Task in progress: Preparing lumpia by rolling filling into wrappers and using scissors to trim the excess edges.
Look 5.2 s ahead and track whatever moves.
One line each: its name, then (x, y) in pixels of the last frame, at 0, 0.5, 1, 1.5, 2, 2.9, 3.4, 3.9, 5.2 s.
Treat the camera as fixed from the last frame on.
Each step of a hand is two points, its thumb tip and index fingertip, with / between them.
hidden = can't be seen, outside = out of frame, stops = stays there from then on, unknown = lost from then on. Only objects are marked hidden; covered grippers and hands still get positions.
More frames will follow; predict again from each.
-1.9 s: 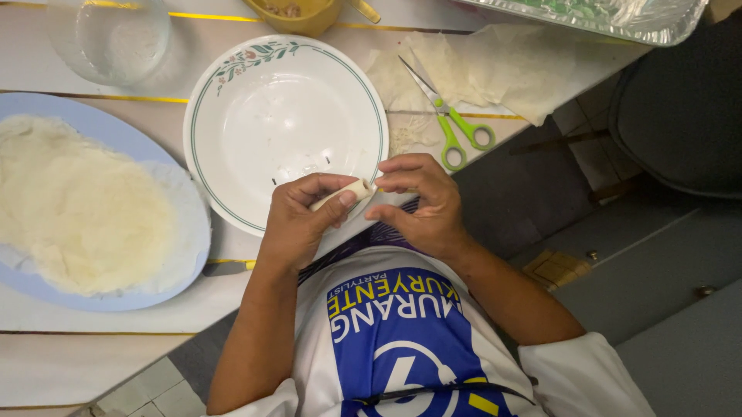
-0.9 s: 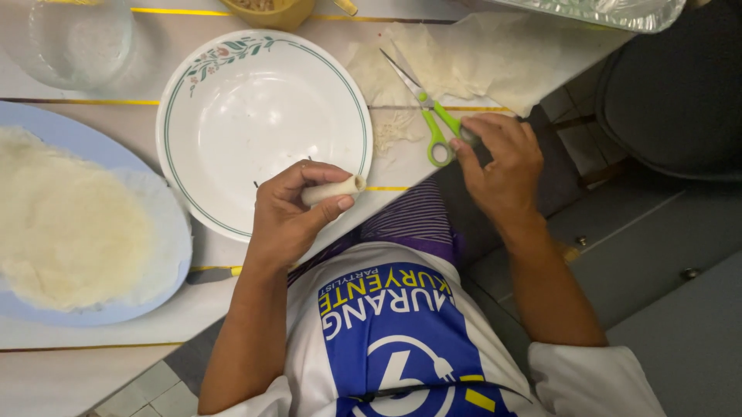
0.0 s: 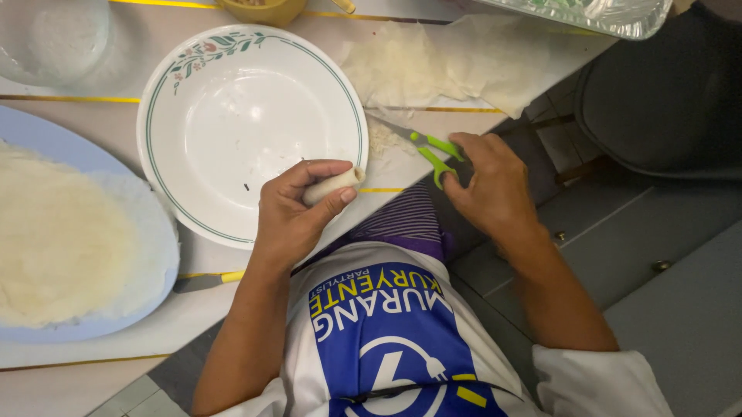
rolled lumpia: (334, 184) (337, 178) (364, 156) (377, 149) (374, 152) (369, 159) (370, 161) (373, 162) (361, 161)
green-handled scissors: (417, 139) (451, 130) (431, 184) (423, 185) (418, 187) (418, 191) (416, 195) stops
left hand: (356, 193)/(347, 168) (360, 185)/(349, 158) (385, 163)/(373, 138) (399, 155)/(389, 132) (396, 154)/(386, 135) (394, 163)/(385, 141) (394, 165)/(385, 141) (395, 168)/(390, 147) (386, 164)/(376, 145)
right hand: (448, 172)/(453, 137) (460, 179)/(470, 144) (435, 244)/(416, 210) (424, 247)/(404, 217) (418, 245)/(400, 215) (421, 248)/(401, 218) (418, 251)/(398, 222) stops

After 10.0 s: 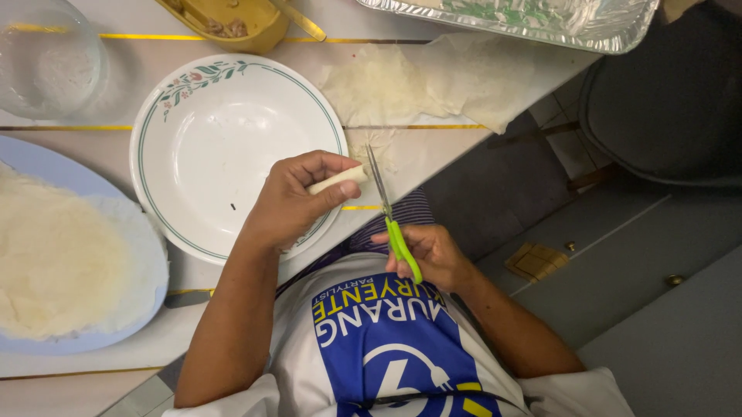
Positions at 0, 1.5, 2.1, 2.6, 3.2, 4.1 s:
left hand: (359, 185)/(358, 167) (359, 183)/(361, 175) (353, 183)/(358, 178) (351, 181)/(356, 181) (352, 185)/(357, 184) (355, 191)/(349, 162)

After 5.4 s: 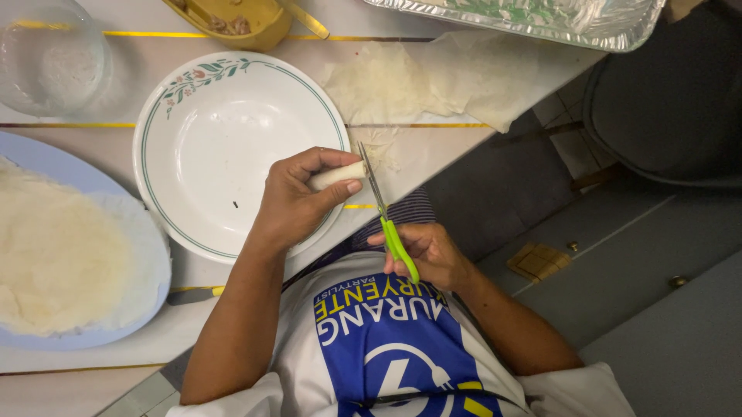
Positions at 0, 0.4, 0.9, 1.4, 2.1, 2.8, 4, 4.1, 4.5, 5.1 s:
green-handled scissors: (384, 214) (382, 213) (388, 212) (390, 212) (399, 209) (399, 192) (402, 128) (402, 134) (405, 142) (410, 95)
left hand: (363, 184)/(355, 160) (363, 184)/(355, 162) (358, 182)/(357, 167) (362, 183)/(359, 163) (358, 182)/(358, 167) (364, 197)/(360, 173) (359, 195)/(363, 178) (359, 191)/(363, 175) (353, 187)/(356, 170) (349, 195)/(353, 174)
right hand: (395, 266)/(372, 240) (390, 267)/(372, 242) (393, 262)/(377, 238) (395, 265)/(382, 234) (398, 261)/(390, 231) (395, 250)/(388, 213) (388, 191)/(386, 155) (387, 199)/(385, 162) (408, 194)/(417, 148) (434, 141)/(440, 97)

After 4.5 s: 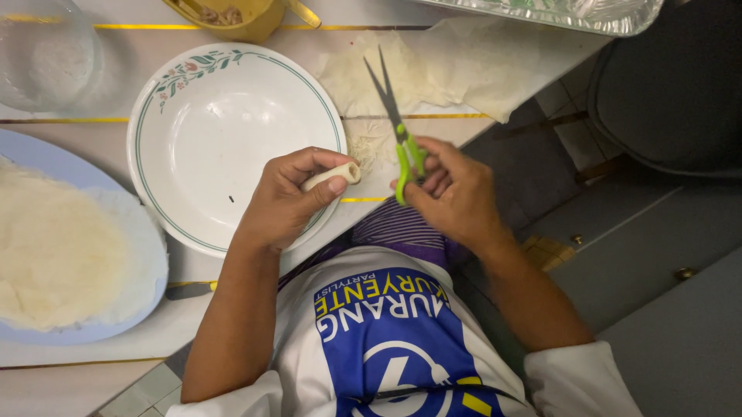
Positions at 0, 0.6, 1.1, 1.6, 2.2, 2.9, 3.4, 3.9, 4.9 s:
green-handled scissors: (401, 133) (407, 85) (397, 89) (401, 93) (393, 97) stops
left hand: (348, 180)/(351, 162) (344, 188)/(348, 167) (341, 173)/(343, 159) (342, 167)/(345, 153) (347, 164)/(344, 148) (352, 165)/(353, 150) (344, 171)/(347, 158) (344, 171)/(347, 157) (350, 196)/(339, 155)
right hand: (406, 187)/(414, 140) (432, 132)/(438, 86) (426, 131)/(427, 118) (435, 127)/(430, 119) (429, 133)/(426, 114) (353, 169)/(351, 154) (345, 181)/(351, 162) (343, 175)/(344, 164) (355, 181)/(354, 155)

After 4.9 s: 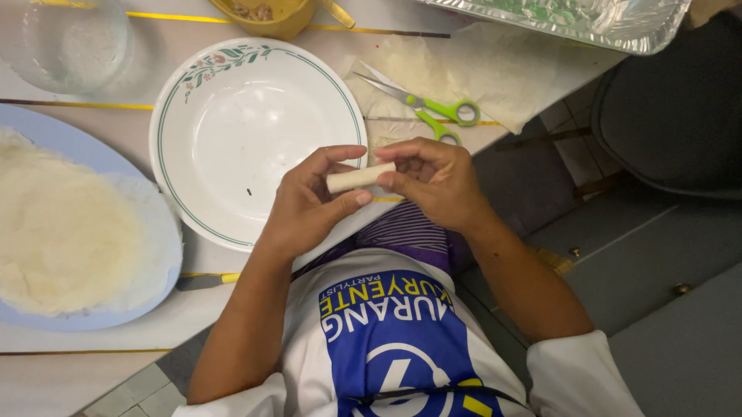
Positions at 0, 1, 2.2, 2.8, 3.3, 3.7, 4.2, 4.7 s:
left hand: (373, 194)/(363, 154) (366, 200)/(356, 160) (380, 202)/(368, 171) (372, 195)/(363, 177) (364, 191)/(360, 173) (371, 193)/(368, 170) (373, 189)/(363, 163) (374, 191)/(362, 170)
right hand: (379, 179)/(378, 154) (376, 187)/(376, 160) (391, 177)/(370, 176) (365, 206)/(367, 190) (368, 199)/(376, 168) (363, 197)/(368, 163) (425, 157)/(435, 136) (449, 147)/(460, 124)

